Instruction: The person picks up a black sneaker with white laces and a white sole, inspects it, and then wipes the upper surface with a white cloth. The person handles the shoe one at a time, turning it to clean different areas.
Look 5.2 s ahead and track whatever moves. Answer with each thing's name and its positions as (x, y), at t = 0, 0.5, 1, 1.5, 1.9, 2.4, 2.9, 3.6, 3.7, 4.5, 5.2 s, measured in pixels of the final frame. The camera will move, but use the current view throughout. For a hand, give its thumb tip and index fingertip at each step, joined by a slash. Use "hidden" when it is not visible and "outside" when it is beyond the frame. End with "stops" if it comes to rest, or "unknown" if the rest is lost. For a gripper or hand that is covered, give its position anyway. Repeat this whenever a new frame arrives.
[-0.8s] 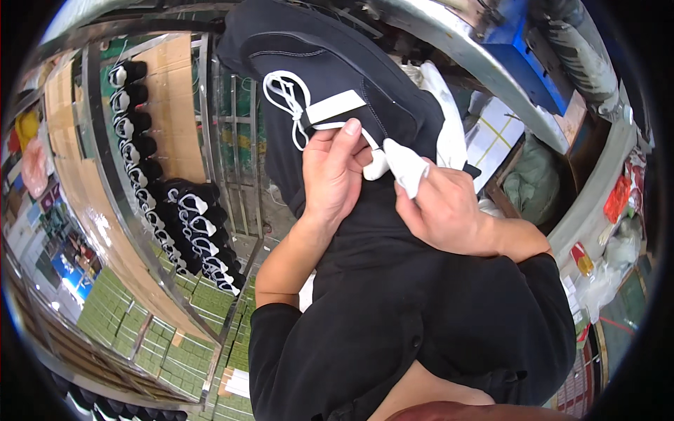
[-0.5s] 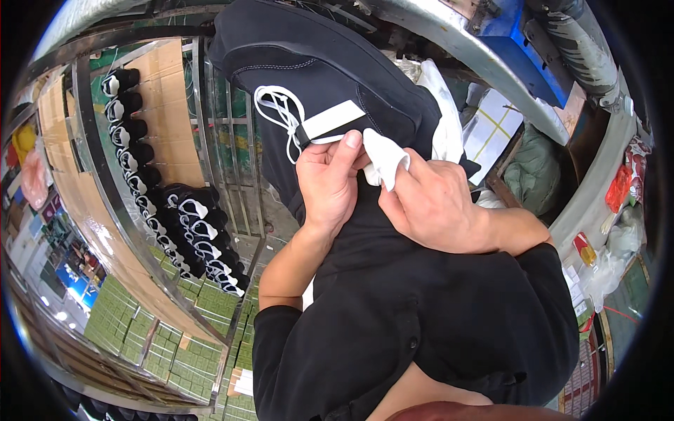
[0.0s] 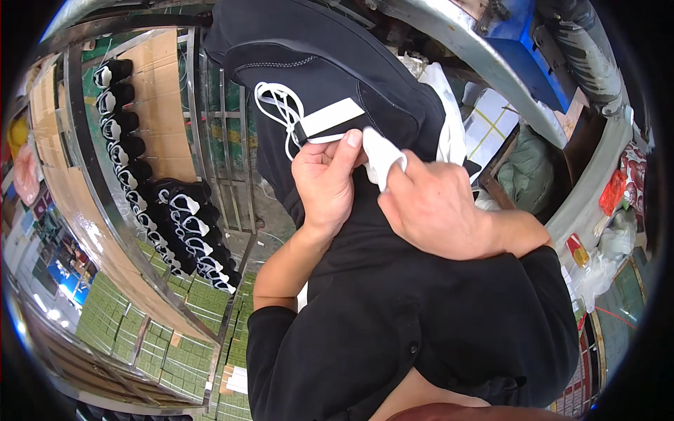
black sneaker with white laces: (323, 97) (325, 98) (324, 97) (322, 97) (317, 97) (311, 106) (321, 106) (333, 199) (336, 197) (339, 204) (337, 207)
white wiping cloth: (382, 156) (387, 157) (384, 151) (381, 140) (416, 151) (401, 119) (372, 131) (415, 205) (413, 205) (401, 216) (404, 211)
left hand: (351, 137)/(355, 121) (352, 142)/(358, 127) (350, 139)/(354, 123) (354, 139)/(357, 126) (345, 136)/(347, 122) (320, 130)/(322, 121) (337, 132)/(334, 121) (332, 214)/(327, 198) (335, 211)/(327, 192) (341, 215)/(334, 191) (343, 220)/(338, 200)
right hand: (386, 188)/(394, 168) (390, 190)/(395, 165) (389, 187)/(393, 162) (389, 181)/(394, 157) (419, 177)/(412, 150) (394, 138)/(391, 119) (380, 156)/(374, 133) (433, 218)/(420, 206) (432, 217)/(425, 207) (413, 223)/(413, 213) (425, 220)/(406, 215)

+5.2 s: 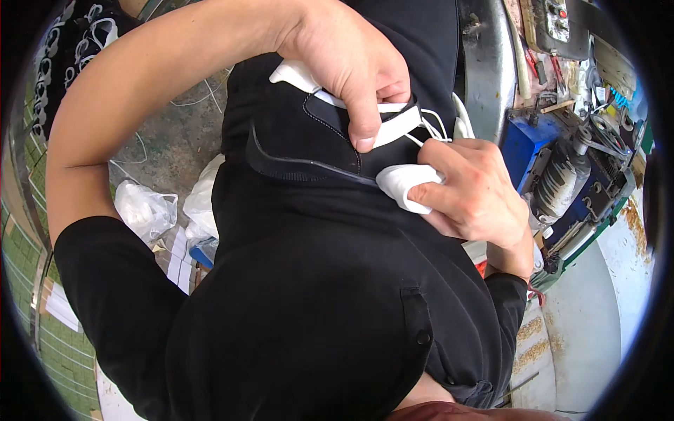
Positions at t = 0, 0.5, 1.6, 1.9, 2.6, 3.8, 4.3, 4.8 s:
black sneaker with white laces: (355, 137) (355, 133) (353, 135) (350, 132) (347, 123) hidden hidden hidden
white wiping cloth: (406, 186) (402, 181) (405, 182) (397, 176) (461, 172) hidden hidden hidden
left hand: (361, 156)/(353, 131) (358, 152)/(352, 126) (354, 150)/(352, 130) (352, 149)/(350, 127) (351, 139)/(355, 115) (543, 9)/outside outside unknown
right hand: (418, 205)/(414, 190) (417, 198)/(424, 185) (416, 195)/(423, 185) (415, 195)/(419, 183) (467, 196)/(470, 176) (557, 28)/outside (546, 6)/outside outside

